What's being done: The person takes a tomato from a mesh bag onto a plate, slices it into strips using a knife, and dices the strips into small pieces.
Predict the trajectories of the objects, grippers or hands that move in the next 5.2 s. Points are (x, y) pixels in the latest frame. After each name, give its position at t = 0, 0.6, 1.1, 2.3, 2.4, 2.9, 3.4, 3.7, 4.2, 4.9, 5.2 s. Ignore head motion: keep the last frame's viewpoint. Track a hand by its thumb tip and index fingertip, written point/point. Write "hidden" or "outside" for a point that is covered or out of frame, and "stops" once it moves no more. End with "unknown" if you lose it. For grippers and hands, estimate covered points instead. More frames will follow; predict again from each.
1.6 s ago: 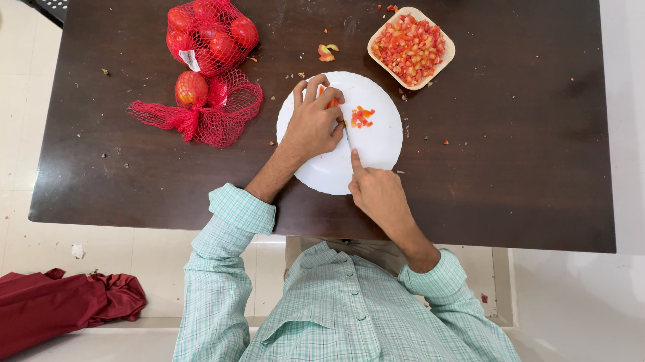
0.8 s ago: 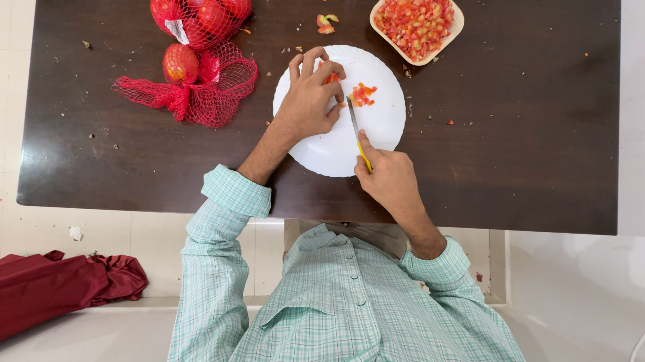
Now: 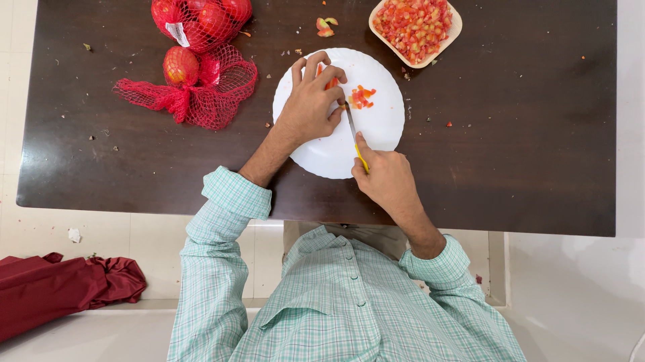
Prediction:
yellow-handled knife: (356, 142) (354, 137) (359, 136) (359, 128) (360, 128) (351, 118) (360, 133) (360, 132) (363, 139) (369, 150) (362, 147)
sliced tomato chunk: (328, 77) (328, 77) (328, 77) (328, 94) (328, 94) (328, 91) (326, 96) (325, 94) (325, 97) (322, 100) (325, 84)
tomato wedge slice: hidden hidden hidden hidden hidden hidden hidden hidden (338, 96) (337, 119) (340, 118)
left hand: (338, 112)/(337, 106) (339, 105)/(338, 100) (340, 94)/(343, 91) (335, 106)/(341, 73) (334, 106)/(342, 70) (333, 105)/(339, 59) (334, 111)/(342, 74) (333, 112)/(340, 78) (334, 112)/(341, 81) (335, 121)/(337, 100) (334, 131)/(333, 111)
right hand: (357, 160)/(357, 134) (354, 166)/(355, 134) (362, 152)/(358, 126) (360, 145)/(357, 118) (361, 145)/(360, 118) (348, 133)/(351, 105) (358, 149)/(363, 122) (359, 149)/(363, 120) (362, 154)/(365, 125) (370, 167)/(372, 139) (362, 163)/(363, 134)

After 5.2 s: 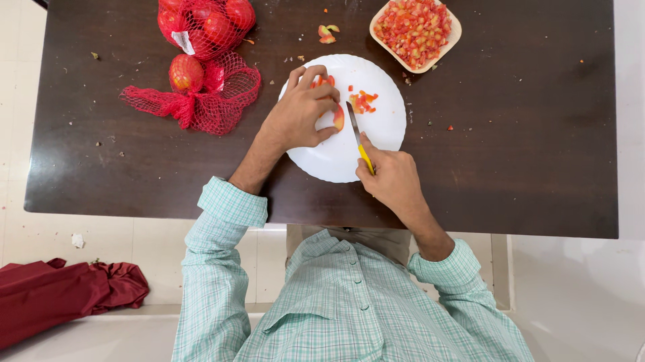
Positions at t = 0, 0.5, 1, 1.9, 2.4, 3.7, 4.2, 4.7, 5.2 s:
yellow-handled knife: (361, 146) (354, 142) (353, 143) (360, 172) (369, 153) (373, 142) (358, 143) stops
left hand: (333, 131)/(332, 111) (338, 136)/(336, 113) (336, 117)/(335, 114) (337, 114)/(333, 107) (337, 132)/(336, 114) (341, 114)/(343, 109) (342, 114)/(342, 109) (341, 117)/(341, 111) (343, 109)/(341, 105)
right hand: (360, 162)/(361, 134) (354, 157)/(355, 130) (354, 157)/(354, 131) (362, 192)/(359, 164) (370, 170)/(368, 142) (376, 159)/(374, 133) (362, 159)/(358, 134) (367, 163)/(364, 136) (363, 171)/(360, 146)

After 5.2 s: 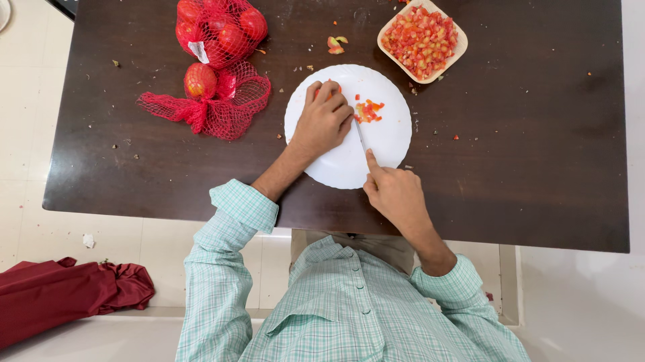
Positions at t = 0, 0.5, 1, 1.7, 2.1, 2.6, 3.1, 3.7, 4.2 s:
right hand: (370, 177)/(367, 153) (368, 163)/(372, 143) (369, 180)/(369, 160) (380, 164)/(380, 143) (374, 158)/(371, 141) (373, 170)/(365, 149) (381, 166)/(374, 149) (370, 163)/(364, 147) (370, 163)/(364, 146)

